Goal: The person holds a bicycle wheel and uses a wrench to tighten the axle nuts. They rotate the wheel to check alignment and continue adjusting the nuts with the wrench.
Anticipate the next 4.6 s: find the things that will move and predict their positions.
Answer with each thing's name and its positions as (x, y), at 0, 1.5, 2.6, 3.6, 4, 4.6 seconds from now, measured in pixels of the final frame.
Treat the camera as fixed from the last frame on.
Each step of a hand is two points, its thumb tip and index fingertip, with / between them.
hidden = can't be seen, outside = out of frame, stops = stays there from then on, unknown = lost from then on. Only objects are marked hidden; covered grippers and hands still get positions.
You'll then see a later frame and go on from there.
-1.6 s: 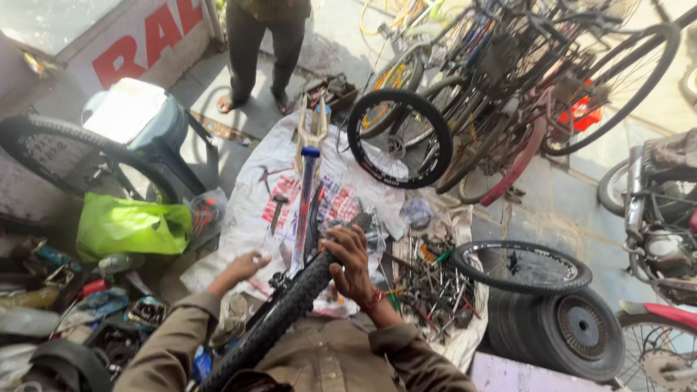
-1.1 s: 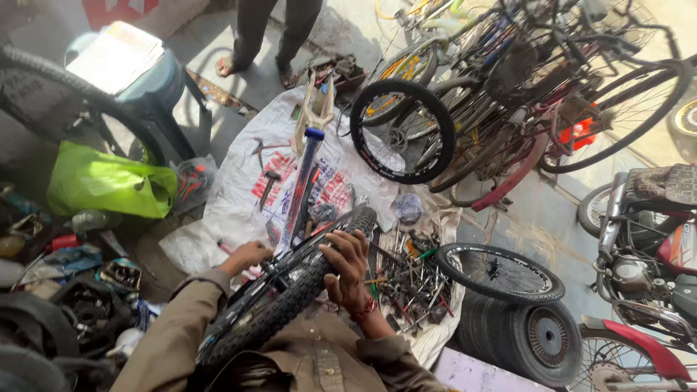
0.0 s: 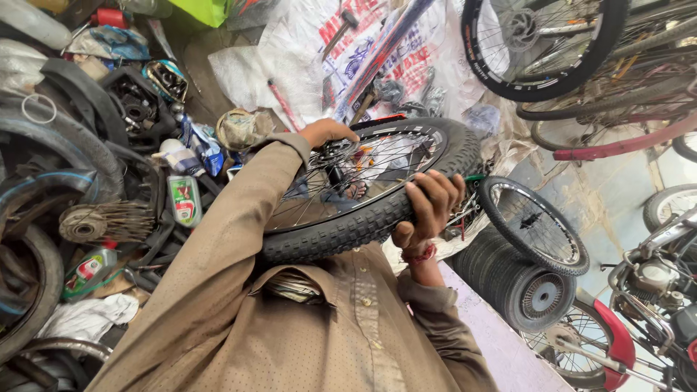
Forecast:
bicycle wheel with knobby black tire: (357, 187) (352, 184) (341, 196) (343, 213) (347, 214) (352, 210)
left hand: (356, 136)/(352, 139) (363, 127)/(347, 137) (324, 156)/(325, 153) (332, 156)/(330, 151) (338, 166)/(334, 164) (342, 164)/(337, 166)
right hand: (405, 226)/(407, 185) (385, 228)/(386, 193) (388, 241)/(390, 205) (375, 268)/(376, 254) stops

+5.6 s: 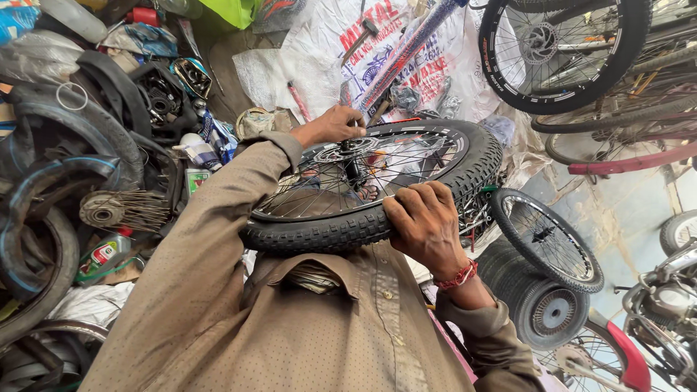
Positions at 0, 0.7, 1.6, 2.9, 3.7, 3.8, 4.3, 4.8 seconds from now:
bicycle wheel with knobby black tire: (365, 180) (366, 174) (370, 182) (412, 189) (415, 222) (410, 217) (408, 241) (413, 228)
left hand: (361, 133)/(361, 129) (376, 125)/(370, 123) (371, 112)/(366, 124) (366, 219)/(360, 171) (339, 249)/(326, 247) (337, 242)/(320, 240) (405, 250)/(396, 238) (418, 222)/(423, 200)
right hand: (392, 221)/(385, 199) (379, 209)/(369, 186) (375, 223)/(401, 194) (530, 190)/(527, 162) outside (550, 233)/(542, 208) (474, 219)/(480, 208) (495, 209)/(497, 183)

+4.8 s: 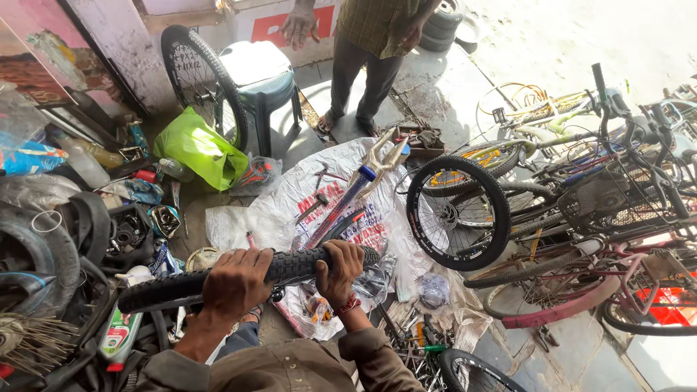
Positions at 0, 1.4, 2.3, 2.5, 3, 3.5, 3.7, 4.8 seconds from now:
bicycle wheel with knobby black tire: (256, 278) (233, 275) (237, 274) (240, 275) (240, 274) (251, 270) (243, 269) (236, 268)
left hand: (267, 281)/(267, 254) (265, 252)/(259, 239) (262, 276)/(261, 249) (263, 272)/(263, 249) (267, 273)/(264, 247) (245, 272)/(230, 252) (231, 279)/(216, 252) (235, 278)/(225, 248)
right hand: (319, 259)/(326, 245) (313, 250)/(328, 231) (315, 259)/(321, 237) (317, 258)/(323, 238) (319, 258)/(326, 240) (435, 263)/(431, 216) (376, 280)/(391, 220) (292, 263)/(298, 237)

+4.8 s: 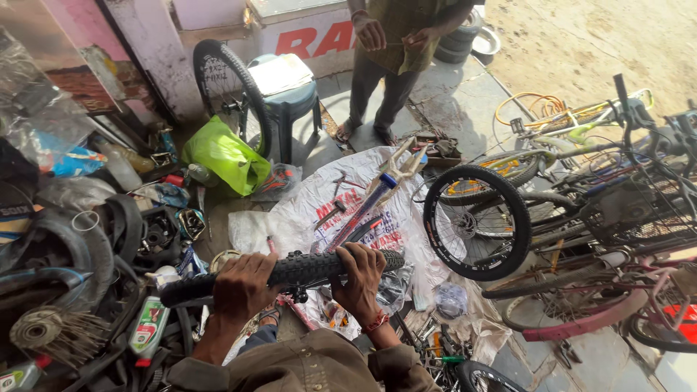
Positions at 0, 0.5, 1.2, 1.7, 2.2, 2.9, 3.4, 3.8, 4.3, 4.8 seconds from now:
bicycle wheel with knobby black tire: (283, 275) (297, 281) (294, 280) (294, 281) (286, 281) (284, 277) (274, 284) (269, 283) (273, 283) (290, 293)
left hand: (281, 285)/(273, 256) (293, 284)/(289, 257) (305, 283)/(302, 253) (296, 276)/(291, 250) (272, 281)/(260, 258) (268, 282)/(254, 263) (256, 288)/(244, 268) (263, 287)/(251, 264) (264, 288)/(262, 255) (322, 292)/(326, 257)
right hand: (333, 271)/(340, 247) (343, 275)/(358, 250) (498, 262)/(540, 267) (463, 236)/(445, 233) (534, 200)/(501, 204) (233, 274)/(238, 290) (467, 207)/(440, 232) (312, 216)/(290, 238) (307, 293)/(314, 270) (337, 332)/(343, 325)

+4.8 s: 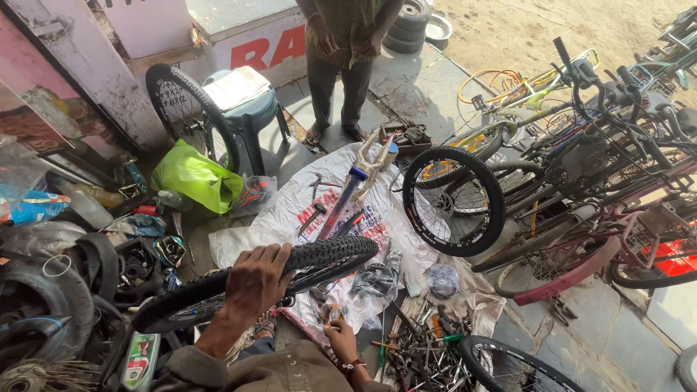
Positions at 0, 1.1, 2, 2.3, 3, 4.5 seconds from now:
bicycle wheel with knobby black tire: (259, 283) (283, 282) (235, 273) (233, 273) (236, 274) (230, 276)
left hand: (291, 278)/(289, 244) (292, 281)/(273, 264) (230, 279)/(217, 258) (229, 279)/(220, 253) (238, 279)/(224, 258) (224, 287)/(214, 259)
right hand: (321, 318)/(327, 312) (282, 303)/(275, 305) (262, 278)/(256, 283) (255, 286)/(252, 286) (256, 285)/(252, 289) (232, 300)/(238, 300)

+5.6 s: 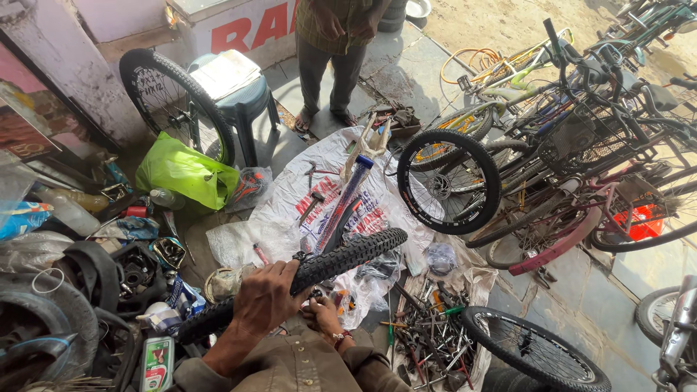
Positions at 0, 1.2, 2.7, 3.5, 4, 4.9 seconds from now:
bicycle wheel with knobby black tire: (294, 283) (311, 280) stops
left hand: (312, 290)/(295, 263) (322, 253)/(320, 251) (304, 262)/(305, 256) (308, 255)/(301, 260) (307, 252)/(308, 256) (313, 252)/(306, 251)

